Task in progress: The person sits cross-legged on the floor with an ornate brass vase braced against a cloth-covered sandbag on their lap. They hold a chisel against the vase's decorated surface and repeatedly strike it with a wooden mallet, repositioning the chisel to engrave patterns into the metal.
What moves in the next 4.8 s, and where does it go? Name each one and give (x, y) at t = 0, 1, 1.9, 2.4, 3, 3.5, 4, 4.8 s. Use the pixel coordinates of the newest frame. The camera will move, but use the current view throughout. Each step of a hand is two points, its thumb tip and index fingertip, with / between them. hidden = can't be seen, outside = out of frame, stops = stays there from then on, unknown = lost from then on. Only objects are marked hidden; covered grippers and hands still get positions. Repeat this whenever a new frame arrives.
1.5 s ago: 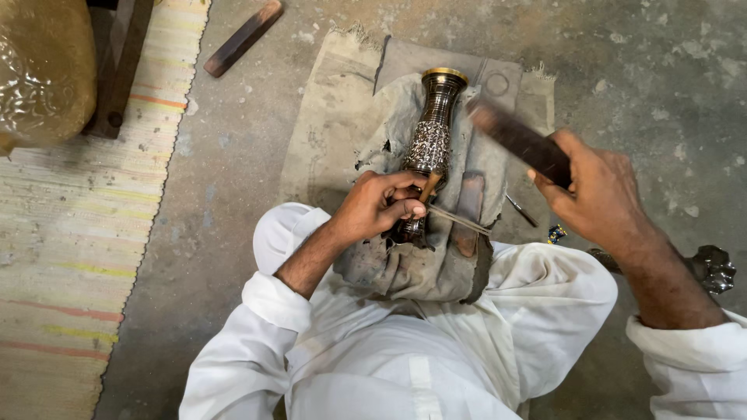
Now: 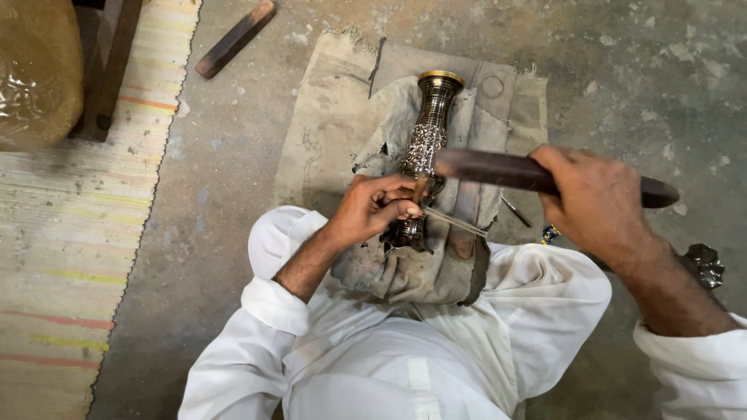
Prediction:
dark wooden mallet stick: (554, 177) (516, 188) (431, 219) (488, 226) (530, 198) (533, 189) (533, 180) (536, 177)
small wooden-handled chisel: (418, 192) (382, 171) (377, 165) (431, 187) (435, 190) (432, 190) (430, 191) (424, 190)
left hand: (416, 208)/(421, 184) (391, 191)/(389, 173) (396, 180)/(388, 164) (426, 211)/(429, 188) (427, 215)/(431, 187) (428, 216)/(431, 188) (426, 215)/(429, 187) (417, 213)/(425, 190)
right hand: (540, 189)/(538, 166) (504, 217)/(517, 198) (419, 245)/(436, 225) (465, 241)/(468, 230) (515, 206)/(521, 181) (515, 200)/(520, 176) (517, 193)/(527, 170) (525, 185)/(525, 156)

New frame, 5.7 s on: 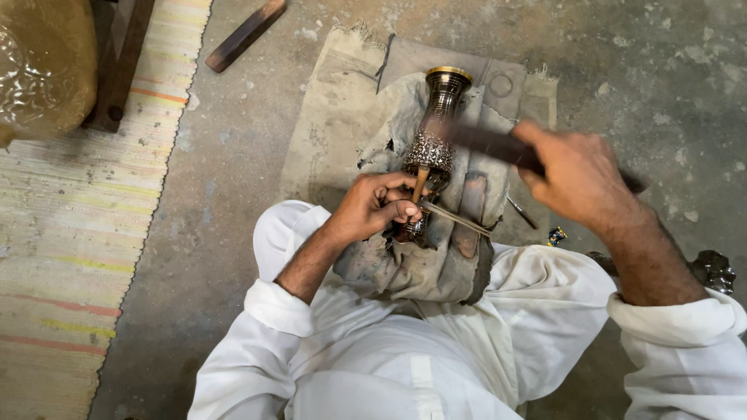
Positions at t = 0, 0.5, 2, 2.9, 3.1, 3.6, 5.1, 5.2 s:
dark wooden mallet stick: (531, 155) (540, 155) (514, 193) (527, 185) (532, 194) (550, 194) (560, 204) (555, 191)
small wooden-handled chisel: (419, 187) (414, 188) (431, 183) (432, 184) (436, 190) stops
left hand: (413, 208)/(423, 190) (412, 207)/(421, 188) (428, 207)/(428, 178) (428, 208)/(431, 183) stops
right hand: (527, 176)/(516, 147) (527, 165)/(514, 133) (501, 216)/(511, 196) (522, 208)/(533, 191) (516, 206)/(526, 190) (537, 202)/(540, 173) (544, 211)/(544, 184) (545, 205)/(549, 177)

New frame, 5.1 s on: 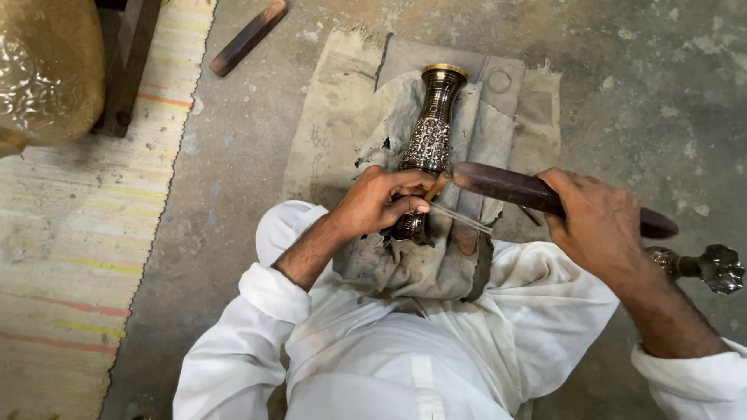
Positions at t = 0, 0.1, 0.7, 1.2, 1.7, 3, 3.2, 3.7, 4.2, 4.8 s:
dark wooden mallet stick: (560, 199) (555, 187) (559, 196) (539, 191) (566, 166) (560, 168) (560, 157) (543, 126) (546, 165) (520, 285)
small wooden-handled chisel: (434, 189) (436, 188) (439, 185) (420, 186) (425, 185) (424, 190) (423, 185) (427, 181) (388, 172) (398, 245)
left hand: (430, 207)/(437, 180) (431, 206)/(434, 181) (430, 207)/(436, 184) (417, 206)/(421, 176) (422, 206)/(426, 177) (419, 206)/(424, 180) (420, 204)/(422, 176) (424, 201)/(426, 175) (397, 188)/(393, 170) (391, 246)/(415, 231)
right hand: (545, 207)/(544, 180) (545, 201)/(549, 173) (544, 204)/(543, 182) (524, 206)/(530, 188) (546, 175)/(534, 142) (549, 183)/(538, 151) (548, 171)/(542, 144) (547, 160)/(547, 131) (537, 185)/(537, 162) (501, 267)/(503, 269)

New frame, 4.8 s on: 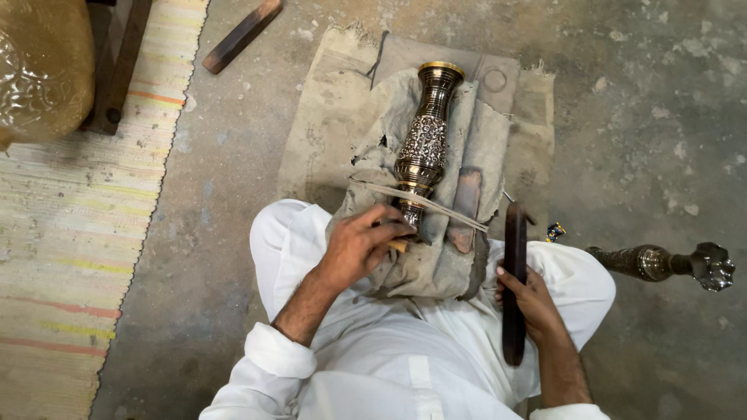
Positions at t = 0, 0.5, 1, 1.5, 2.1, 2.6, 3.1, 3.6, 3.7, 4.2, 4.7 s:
dark wooden mallet stick: (515, 283) (500, 271) (494, 271) (489, 270) (503, 287) (498, 274) (504, 265) (466, 239) (462, 243) stops
small wooden-handled chisel: (394, 244) (436, 257) (381, 217) (377, 213) (377, 223) (370, 234) (382, 258) (360, 192) (354, 179) (391, 169) (392, 165)
left hand: (387, 245)/(411, 229) (419, 246)/(418, 245) (403, 205)/(388, 202) (396, 198)/(382, 202) (397, 208)/(382, 213) (393, 220)/(376, 223) (396, 254)/(410, 236) (362, 195)/(368, 186) (354, 183)/(359, 176) (402, 190)/(405, 171) (403, 186)/(404, 167)
right hand: (496, 266)/(498, 268) (481, 250)/(480, 253) (477, 251)/(475, 253) (473, 255)/(471, 249) (484, 275)/(487, 260) (477, 264)/(480, 249) (488, 254)/(486, 244) (443, 252)/(450, 243) (440, 251)/(446, 242) stops

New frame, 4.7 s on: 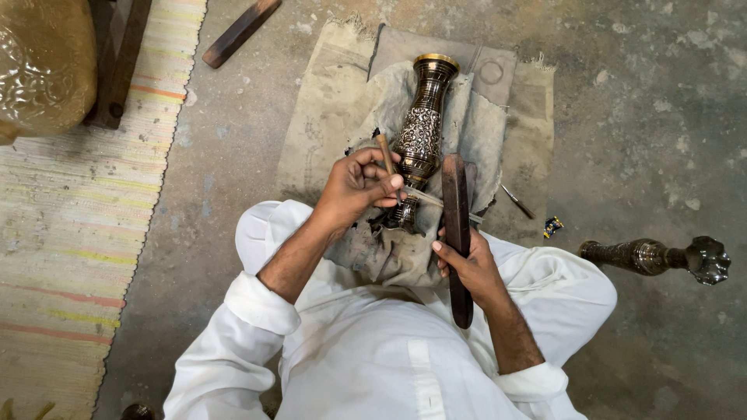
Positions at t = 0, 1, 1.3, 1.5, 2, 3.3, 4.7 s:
dark wooden mallet stick: (458, 239) (529, 172) (542, 183) (541, 182) (547, 186) (559, 191) (540, 135)
small wooden-handled chisel: (388, 159) (432, 180) (434, 181) (433, 183) (437, 184) (435, 182) (425, 180)
left hand: (398, 179)/(400, 160) (426, 201)/(429, 174) (427, 202)/(430, 177) (427, 202)/(430, 177) (427, 206)/(430, 183) (426, 203)/(433, 177) (419, 204)/(427, 181)
right hand: (435, 245)/(440, 236) (525, 191)/(526, 166) (532, 192)/(534, 166) (528, 184)/(536, 164) (538, 191)/(545, 167) (545, 206)/(539, 174) (518, 179)/(529, 156)

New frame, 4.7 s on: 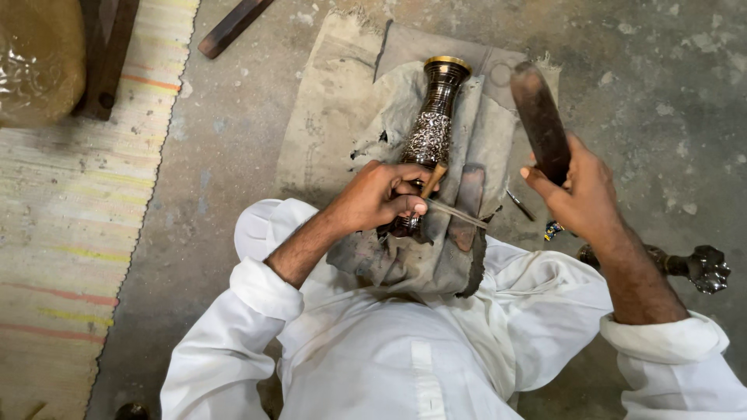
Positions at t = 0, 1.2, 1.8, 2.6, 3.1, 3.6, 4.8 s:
dark wooden mallet stick: (549, 140) (545, 153) (429, 240) (499, 228) (523, 179) (531, 162) (547, 172)
small wooden-handled chisel: (431, 183) (420, 184) (364, 178) (435, 180) (439, 182) (436, 183) (426, 185)
left hand: (424, 208)/(433, 184) (416, 207)/(426, 185) (376, 194)/(373, 175) (429, 205)/(434, 176) (432, 209)/(437, 180) (431, 211)/(436, 182) (419, 206)/(429, 177)
right hand: (524, 184)/(537, 161) (533, 167)/(531, 137) (422, 252)/(442, 232) (486, 238)/(481, 221) (519, 211)/(526, 184) (520, 198)/(530, 176) (535, 183)/(539, 157)

